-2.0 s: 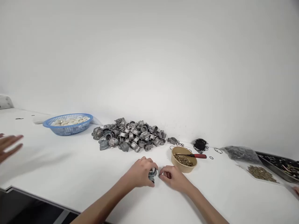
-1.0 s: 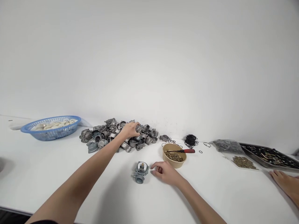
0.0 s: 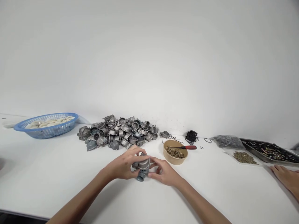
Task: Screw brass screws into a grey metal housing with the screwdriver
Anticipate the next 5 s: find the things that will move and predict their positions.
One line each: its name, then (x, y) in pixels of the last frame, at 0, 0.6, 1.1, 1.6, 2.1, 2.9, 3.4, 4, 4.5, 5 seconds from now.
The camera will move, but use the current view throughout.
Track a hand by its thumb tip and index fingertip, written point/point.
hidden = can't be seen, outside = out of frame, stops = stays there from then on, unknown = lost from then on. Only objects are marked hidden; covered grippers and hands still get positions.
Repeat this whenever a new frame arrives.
grey metal housing body: (142, 174) (140, 172) (142, 169) (146, 163) stops
grey metal housing cover: (143, 164) (143, 167) (145, 164) (148, 158) stops
left hand: (139, 168)/(153, 158) (143, 177)/(147, 164) (142, 174)/(146, 155) (145, 166)/(151, 153) (144, 164)/(151, 155) (148, 169)/(152, 156) (148, 169)/(152, 155) (148, 170)/(152, 155) (148, 170)/(152, 156) (150, 170)/(151, 158)
right hand: (149, 174)/(145, 158) (167, 152)/(167, 157) (171, 158)/(177, 163) (172, 159)/(177, 164) (175, 160)/(177, 164) (180, 160)/(177, 160) (180, 158)/(180, 158) (179, 157)/(181, 157) (180, 159)/(181, 158) (166, 155)/(170, 155)

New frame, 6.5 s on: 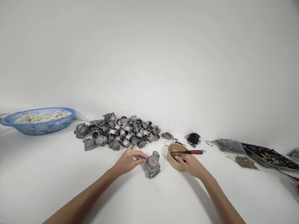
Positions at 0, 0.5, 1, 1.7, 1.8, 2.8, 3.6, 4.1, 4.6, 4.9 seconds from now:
left hand: (146, 160)/(148, 160) (146, 160)/(147, 160) (146, 160)/(147, 160) (146, 160)/(147, 161) (145, 160)/(147, 161) (155, 173)/(156, 156) stops
right hand: (177, 155)/(186, 166) (178, 157)/(190, 164) (178, 161)/(190, 167) (175, 154)/(172, 156) (173, 156)/(170, 158) (160, 164)/(160, 165) (163, 166)/(160, 167) (173, 159)/(169, 157) (191, 153)/(191, 149) (196, 146)/(198, 145)

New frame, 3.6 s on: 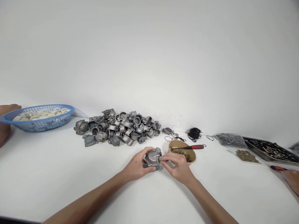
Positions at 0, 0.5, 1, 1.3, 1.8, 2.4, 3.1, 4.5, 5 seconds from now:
red-handled screwdriver: (192, 147) (192, 147) (191, 147) (195, 142) (196, 146) (182, 153) (181, 154) (180, 157) (180, 158)
small brass screw: hidden hidden hidden (172, 145) (174, 153) (159, 166) (158, 167) stops
right hand: (162, 161)/(160, 163) (173, 154)/(169, 153) (192, 148)/(192, 144) (196, 141)/(199, 140) (199, 143)/(199, 142) (185, 150)/(186, 151) (183, 152)/(183, 151) (183, 154)/(181, 152) (182, 154)/(180, 152)

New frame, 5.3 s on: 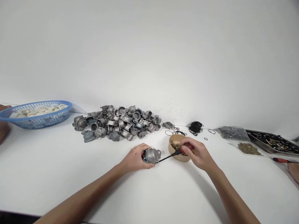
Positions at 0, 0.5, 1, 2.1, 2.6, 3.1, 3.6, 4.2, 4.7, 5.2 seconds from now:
grey metal housing cover: (154, 156) (154, 156) (153, 156) (154, 155) (155, 158) (156, 159) (156, 157) (153, 153) (151, 152) (150, 150)
red-handled screwdriver: (180, 151) (180, 151) (180, 153) (181, 153) (186, 145) (182, 146) (182, 147) (179, 147) (177, 147) (177, 146)
small brass screw: hidden hidden hidden hidden (157, 149) (154, 151) (153, 151) (151, 147) (150, 147) (149, 144)
left hand: (153, 165)/(153, 152) (153, 165)/(152, 152) (153, 165)/(153, 152) (153, 165)/(153, 152) (153, 166)/(154, 152) (153, 168)/(155, 153) (152, 165)/(154, 148) (149, 159)/(149, 148) (147, 157)/(149, 146) (145, 154)/(148, 144)
right hand: (184, 147)/(181, 146) (182, 148)/(183, 150) (183, 147)/(185, 150) (181, 148)/(185, 153) (190, 142)/(188, 144) (186, 144)/(184, 145) (184, 146)/(181, 145) (182, 147)/(178, 142) (181, 143)/(177, 142) (179, 145)/(175, 140)

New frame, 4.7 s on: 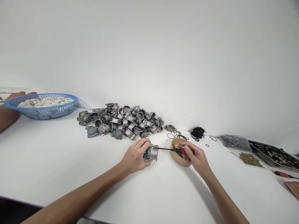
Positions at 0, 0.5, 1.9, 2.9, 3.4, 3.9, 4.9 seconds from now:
grey metal housing body: (147, 154) (146, 152) (146, 152) (145, 151) (144, 149) (147, 149) (216, 147)
grey metal housing cover: (154, 153) (153, 151) (153, 152) (152, 151) (152, 148) (155, 148) (211, 147)
red-handled screwdriver: (181, 151) (181, 150) (181, 152) (179, 152) (186, 146) (184, 149) (184, 149)
left hand: (150, 157)/(153, 147) (148, 155)/(152, 145) (148, 155)/(152, 147) (145, 153)/(149, 147) (151, 155)/(148, 143) (154, 156)/(149, 143) (148, 164)/(138, 165)
right hand: (186, 147)/(181, 146) (184, 149)/(179, 143) (186, 146)/(180, 146) (182, 149)/(180, 153) (187, 145)/(184, 145) (187, 146)/(184, 141) (209, 146)/(218, 139)

